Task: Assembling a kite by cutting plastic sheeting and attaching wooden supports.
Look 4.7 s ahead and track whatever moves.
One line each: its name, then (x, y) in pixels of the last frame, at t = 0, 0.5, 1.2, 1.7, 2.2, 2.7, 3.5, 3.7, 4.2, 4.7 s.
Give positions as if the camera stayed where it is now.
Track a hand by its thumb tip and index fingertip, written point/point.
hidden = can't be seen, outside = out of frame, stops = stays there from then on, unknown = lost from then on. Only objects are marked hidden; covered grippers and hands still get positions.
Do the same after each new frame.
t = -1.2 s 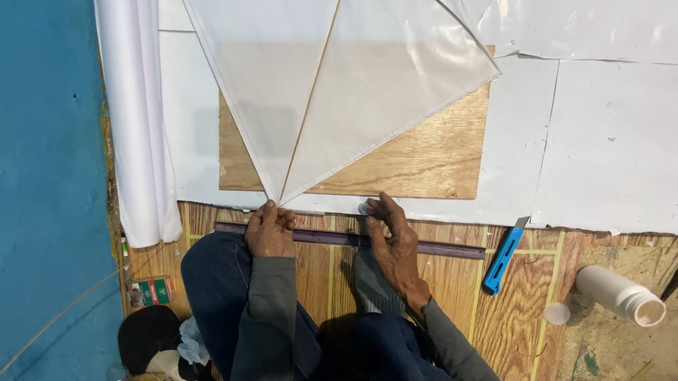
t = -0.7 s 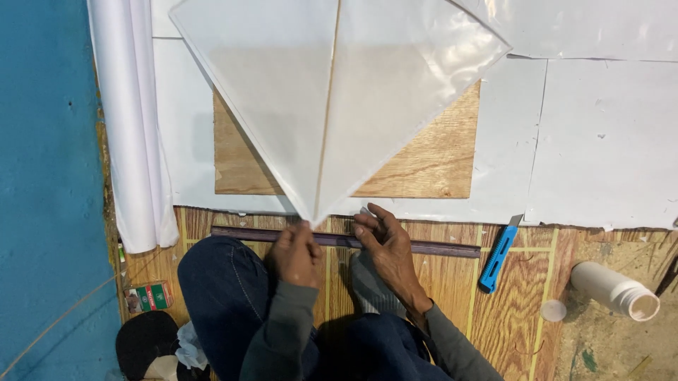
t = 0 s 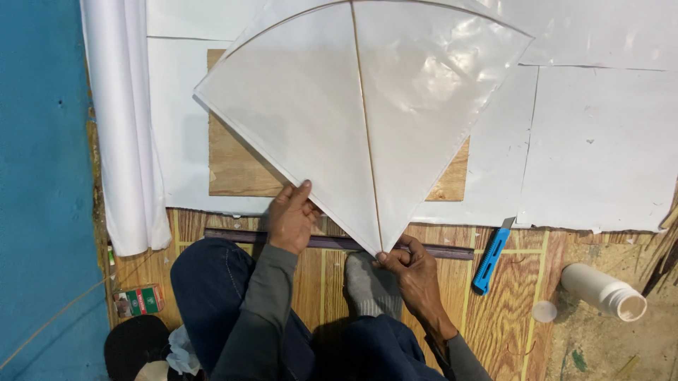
translucent white plastic kite with wooden spars: (361, 97) (292, 89) (302, 77) (316, 72) stops
blue utility knife: (492, 257) (492, 257) (500, 252) (525, 265) (503, 179) (510, 166) (496, 182) (513, 207) (518, 269) (557, 230)
left hand: (307, 186)/(303, 189) (303, 193)/(299, 204) (335, 181)/(339, 183) (443, 165)/(446, 155) (463, 145)/(453, 145) (461, 142)/(452, 141) (462, 141)/(453, 141) (462, 140)/(451, 142) (463, 146)/(455, 146) (401, 176)/(392, 143)
right hand: (381, 258)/(388, 241) (409, 207)/(425, 199) (475, 259)/(506, 248) (492, 280)/(513, 261) (463, 205)/(471, 187) (457, 195)/(470, 175) (443, 214)/(452, 195) (460, 239)/(474, 218) (477, 290)/(514, 278) (467, 156)/(487, 131)

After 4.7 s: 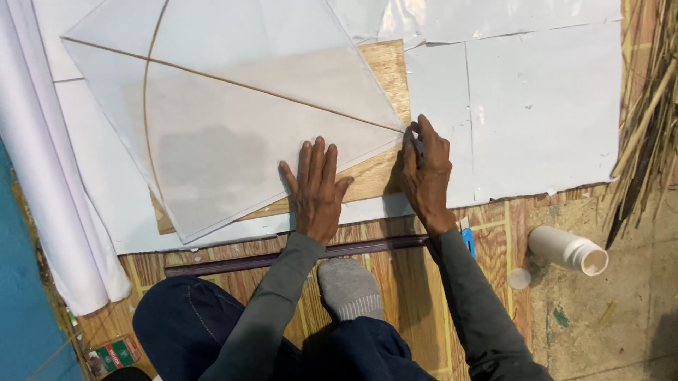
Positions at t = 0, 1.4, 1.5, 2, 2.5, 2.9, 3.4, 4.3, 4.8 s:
left hand: (351, 175)/(334, 145) (361, 179)/(371, 163) (361, 173)/(366, 166) (359, 173)/(359, 170) (353, 170)/(342, 173) (352, 166)/(342, 175) (350, 167)/(341, 175) (307, 177)/(297, 187) (309, 178)/(298, 189)
right hand: (410, 144)/(422, 115) (405, 162)/(421, 143) (402, 162)/(419, 142) (400, 166)/(397, 141) (402, 163)/(405, 138) (398, 163)/(423, 125) (380, 197)/(381, 166) (359, 197)/(377, 162) (348, 199)/(370, 162)

